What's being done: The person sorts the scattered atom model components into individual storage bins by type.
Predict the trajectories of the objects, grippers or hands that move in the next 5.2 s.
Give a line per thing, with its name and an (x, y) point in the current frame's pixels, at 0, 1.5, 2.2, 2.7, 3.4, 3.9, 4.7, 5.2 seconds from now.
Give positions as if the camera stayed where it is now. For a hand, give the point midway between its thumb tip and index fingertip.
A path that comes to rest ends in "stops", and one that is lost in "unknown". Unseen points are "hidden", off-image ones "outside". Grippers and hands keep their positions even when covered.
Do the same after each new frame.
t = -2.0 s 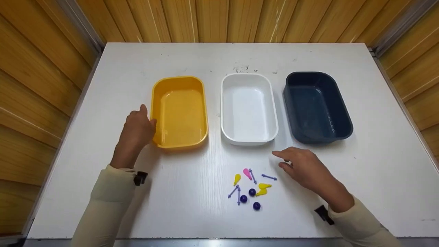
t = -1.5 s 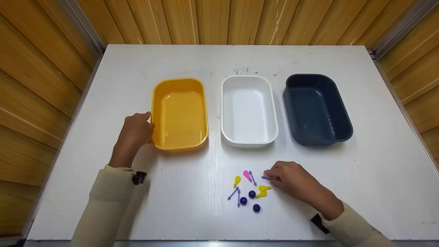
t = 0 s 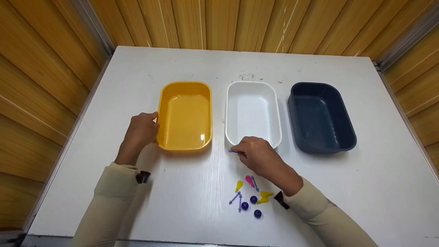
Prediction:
purple bond stick: (235, 151) (170, 119) stops
purple bond stick: (254, 183) (254, 183) (255, 184) (259, 186) (255, 184) (256, 184) (251, 170) (231, 156)
right hand: (236, 152) (223, 154) (253, 181) (261, 184) (262, 184) (263, 184) (257, 174) (235, 158)

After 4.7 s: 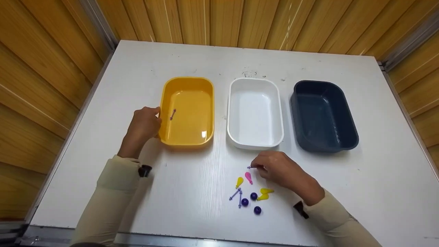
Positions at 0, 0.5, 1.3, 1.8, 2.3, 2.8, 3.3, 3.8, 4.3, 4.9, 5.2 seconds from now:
purple bond stick: (252, 167) (232, 153) (202, 139) (201, 140) (201, 130) stops
purple bond stick: (235, 195) (235, 195) (235, 195) (235, 195) (235, 195) (235, 195) (235, 195) (231, 195) (230, 194) (224, 181) (217, 165)
right hand: (258, 171) (237, 155) (210, 139) (207, 140) (219, 148) (229, 176) (237, 193) (237, 195) (235, 193) (229, 183) (220, 169)

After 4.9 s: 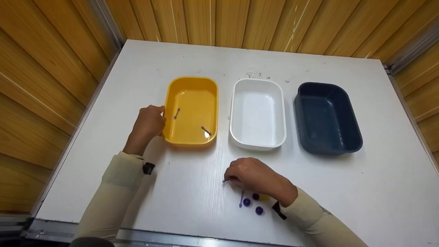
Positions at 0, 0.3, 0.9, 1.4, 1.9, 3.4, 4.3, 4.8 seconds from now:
purple bond stick: (226, 180) (220, 165) (204, 141) (197, 139) (208, 120) stops
purple bond stick: (241, 199) (241, 199) (241, 199) (241, 199) (241, 199) (241, 199) (238, 201) (227, 187)
right hand: (231, 183) (223, 168) (206, 144) (200, 140) (203, 141) (243, 194) (243, 198) (236, 186)

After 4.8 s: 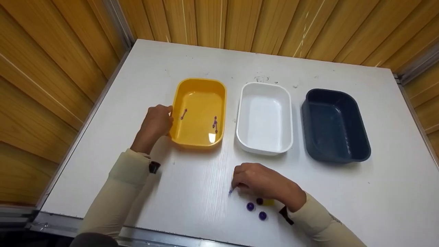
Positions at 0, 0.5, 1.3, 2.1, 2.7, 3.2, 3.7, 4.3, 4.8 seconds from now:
purple bond stick: (232, 190) (220, 158) (210, 141) (184, 119) stops
left hand: (178, 117) (178, 118) (178, 118) (178, 117) (186, 108) (216, 110) (241, 115) (242, 125) (241, 125)
right hand: (239, 190) (227, 160) (217, 142) (226, 145) (245, 164) (257, 181) (258, 185) (260, 182) (264, 180)

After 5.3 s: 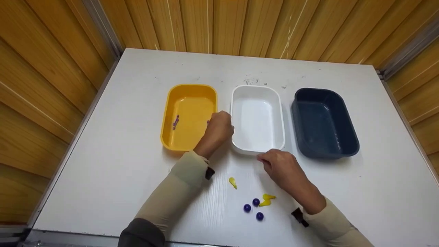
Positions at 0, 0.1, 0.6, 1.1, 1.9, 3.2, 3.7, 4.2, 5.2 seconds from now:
pink teardrop-shaped piece: (260, 160) (261, 154) (267, 147) (258, 144) stops
yellow teardrop-shaped piece: (233, 182) (233, 182) (233, 182) (233, 182) (233, 182) (235, 178) (251, 153) (262, 145) (258, 148)
right hand: (263, 162) (265, 156) (271, 148) (269, 152) (238, 180) (245, 179) (258, 156) (265, 147) (270, 165)

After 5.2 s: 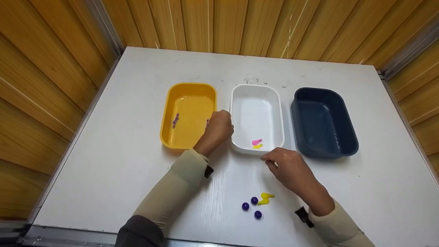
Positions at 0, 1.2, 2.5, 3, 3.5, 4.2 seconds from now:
yellow teardrop-shaped piece: (267, 196) (265, 195) (268, 147) (268, 147) (263, 146) (263, 146)
right hand: (269, 163) (269, 196) (274, 149) (274, 149) (274, 153) (272, 179)

